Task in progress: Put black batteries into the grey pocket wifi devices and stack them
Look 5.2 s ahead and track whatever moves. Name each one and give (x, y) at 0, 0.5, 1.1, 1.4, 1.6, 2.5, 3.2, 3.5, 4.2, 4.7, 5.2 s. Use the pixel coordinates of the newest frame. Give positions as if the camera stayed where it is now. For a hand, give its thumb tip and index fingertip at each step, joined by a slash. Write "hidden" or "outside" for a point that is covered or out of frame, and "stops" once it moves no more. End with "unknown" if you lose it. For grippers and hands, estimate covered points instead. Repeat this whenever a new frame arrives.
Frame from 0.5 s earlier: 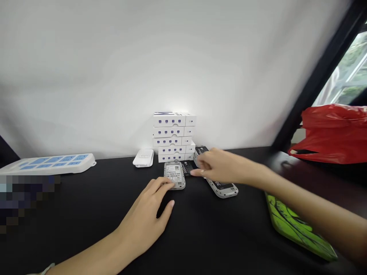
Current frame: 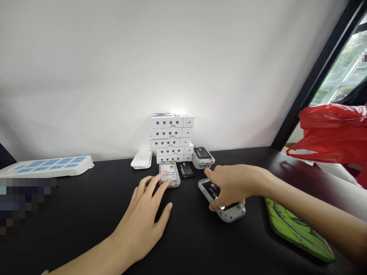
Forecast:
grey pocket wifi device: (221, 202) (193, 230) (189, 225) (189, 225) (187, 221) (184, 217) (170, 173) stops
grey pocket wifi device: (203, 155) (203, 155) (203, 155) (203, 155) (203, 155) (203, 155) (203, 155) (203, 164) (203, 189) (185, 222) (186, 219)
black 3000mAh battery: (217, 195) (192, 224) (187, 219) (187, 216) (186, 211) (186, 166) stops
black 3000mAh battery: (202, 153) (202, 153) (202, 153) (202, 153) (202, 153) (202, 153) (202, 153) (203, 161) (203, 185) (185, 217) (187, 216)
left hand: (168, 201)/(174, 182) (191, 271)/(181, 188) (188, 255)/(178, 196) (188, 257)/(179, 196) (187, 249)/(173, 192) (188, 251)/(173, 194) (177, 215)/(172, 193) (176, 217)/(178, 203) (190, 239)/(179, 194) outside/(184, 196) (192, 255)/(184, 197)
right hand: (210, 209)/(206, 180) (175, 238)/(181, 202) (175, 237)/(182, 203) (183, 234)/(183, 198) (191, 225)/(173, 191) (187, 173)/(185, 169) (178, 170)/(188, 181) (178, 156)/(187, 163) (213, 215)/(201, 169) (199, 261)/(181, 205) (200, 250)/(185, 200)

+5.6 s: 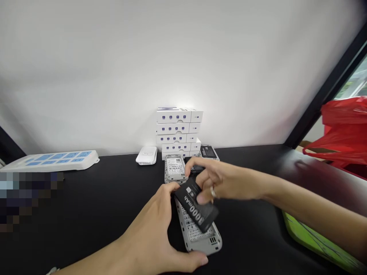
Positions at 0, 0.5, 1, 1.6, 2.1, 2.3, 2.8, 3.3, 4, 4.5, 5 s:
grey pocket wifi device: (198, 223) (196, 219) (194, 219) (179, 166) (176, 164) stops
grey pocket wifi device: (209, 153) (209, 153) (209, 153) (209, 153) (209, 153) (212, 153) (200, 232) (198, 226) (197, 224) (197, 224) (195, 229)
black 3000mAh battery: (196, 204) (196, 163) (193, 162) (193, 162) (193, 162) (193, 162) (193, 162) (193, 162) hidden hidden hidden
black 3000mAh battery: (208, 151) (208, 151) (208, 151) (208, 152) (208, 152) (211, 151) (199, 227) (196, 219) (201, 163) (196, 160) (194, 161)
left hand: (196, 254)/(181, 188) (199, 254)/(179, 189) (190, 247)/(183, 197) (188, 219)/(190, 201) (187, 222)/(191, 201) (186, 222)/(189, 201) (204, 273)/(197, 194) (198, 266)/(191, 192) (200, 267)/(185, 186) (202, 268)/(188, 188) outside/(190, 192)
right hand: (200, 200)/(191, 177) (199, 171)/(194, 160) (197, 176)/(204, 181) (189, 168)/(198, 173) (211, 166)/(207, 148) (213, 166)/(211, 145) outside/(195, 215) (201, 250)/(196, 201) (198, 161)/(200, 157) (197, 168)/(195, 162) unknown

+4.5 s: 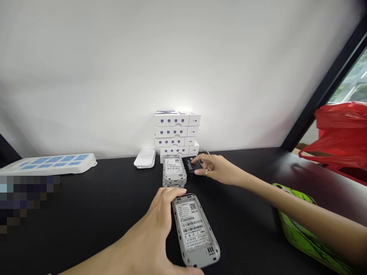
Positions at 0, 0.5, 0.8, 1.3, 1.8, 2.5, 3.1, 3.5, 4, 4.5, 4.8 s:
grey pocket wifi device: (195, 230) (192, 235) (186, 183) (175, 165) stops
grey pocket wifi device: (207, 160) (207, 160) (207, 160) (207, 160) (223, 179) (193, 226) (193, 229) (197, 239) (199, 244) (196, 234) (196, 233)
black 3000mAh battery: (206, 158) (206, 158) (206, 158) (206, 158) (222, 175) (191, 221) (191, 223) (195, 233) (196, 233) (211, 170) (198, 166)
left hand: outside/(186, 193) outside/(188, 197) (200, 274)/(199, 263) outside/(199, 234) outside/(192, 212) (203, 273)/(184, 193) outside/(181, 194) outside/(185, 198) outside/(185, 200) outside/(180, 191) outside/(181, 193)

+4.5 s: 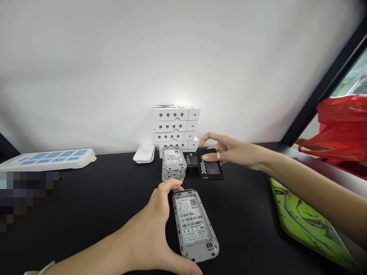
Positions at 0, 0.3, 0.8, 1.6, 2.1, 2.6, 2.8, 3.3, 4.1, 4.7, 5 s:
grey pocket wifi device: (194, 225) (195, 225) (194, 226) (173, 156) (174, 155) (174, 155) (174, 155) (162, 157) (194, 251) (201, 250) (202, 251)
black 3000mAh battery: (210, 163) (197, 160) (192, 158) (193, 159) (193, 159) (193, 159) (193, 159) (193, 159) (211, 169) (199, 237) (200, 243)
left hand: outside/(179, 184) outside/(180, 187) outside/(185, 189) (196, 243)/(190, 211) (191, 244)/(184, 244) (177, 181)/(168, 197) (165, 147)/(157, 158) (158, 155)/(152, 164) outside/(177, 205) outside/(178, 201) outside/(180, 201)
right hand: (199, 162)/(201, 152) (195, 164)/(195, 157) (196, 169)/(197, 160) (180, 152)/(195, 162) (215, 170)/(232, 175) (215, 170)/(229, 176) (215, 170)/(229, 176) (215, 171)/(231, 174) (210, 170)/(206, 156) (196, 238)/(197, 203) outside/(181, 225)

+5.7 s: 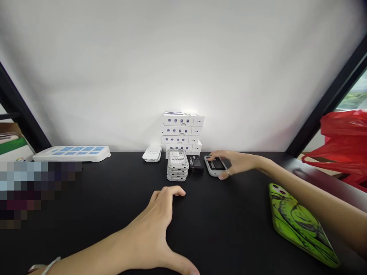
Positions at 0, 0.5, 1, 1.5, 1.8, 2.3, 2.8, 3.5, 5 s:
grey pocket wifi device: hidden hidden (179, 164) (179, 164) (179, 164) (179, 164) (179, 164) (179, 164) (197, 219)
grey pocket wifi device: (178, 160) (179, 159) (185, 216) (193, 236) (193, 237) (195, 239) (220, 183) (211, 156) (211, 156)
black 3000mAh battery: hidden hidden hidden (195, 162) (195, 162) (195, 162) (195, 162) (195, 162) (200, 192)
black 3000mAh battery: (196, 162) (196, 162) (196, 162) (203, 167) (198, 208) (194, 232) (219, 180) (210, 155) (210, 155)
left hand: outside/(185, 195) (176, 154)/(167, 164) (174, 198)/(158, 210) (189, 264)/(175, 201) outside/(177, 192) outside/(176, 195) outside/(178, 195) (178, 166)/(172, 175) (202, 257)/(182, 189)
right hand: (221, 178)/(207, 161) (222, 167)/(219, 164) (204, 173)/(197, 158) (207, 178)/(202, 160) (206, 234)/(193, 183) (207, 273)/(188, 211) (232, 206)/(213, 173) (218, 172)/(215, 157) (202, 212)/(193, 174)

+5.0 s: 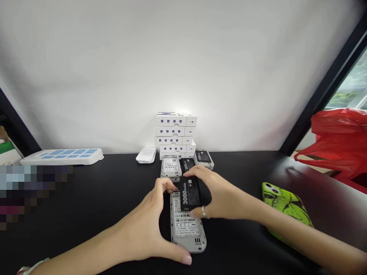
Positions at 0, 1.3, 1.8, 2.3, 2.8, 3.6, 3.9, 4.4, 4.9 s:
grey pocket wifi device: hidden hidden hidden (170, 170) (170, 170) (170, 170) (170, 170) (170, 170) (171, 178)
grey pocket wifi device: (171, 167) (171, 167) (169, 168) (176, 217) (175, 217) (178, 215) (209, 190) (214, 182) (216, 184)
grey pocket wifi device: (188, 222) (213, 184) stops
black 3000mAh battery: (187, 164) (187, 164) (187, 164) (189, 164) (190, 170) (178, 211) (208, 185) (214, 178) (214, 178)
black 3000mAh battery: (191, 194) (214, 182) (213, 180) (214, 183) (214, 183) (214, 183) hidden hidden hidden
left hand: (191, 262)/(174, 191) (178, 201)/(173, 187) (163, 173)/(158, 173) (164, 208)/(151, 226) (176, 245)/(171, 186) (185, 245)/(166, 179) (175, 219)/(165, 182) (170, 195)/(169, 174) (174, 201)/(171, 162)
right hand: (193, 214)/(185, 176) (223, 207)/(205, 175) (209, 190)/(201, 172) (191, 176)/(187, 167) (192, 183)/(189, 160) (189, 261)/(168, 195) (216, 218)/(195, 174) (220, 200)/(203, 169) (196, 181)/(189, 166)

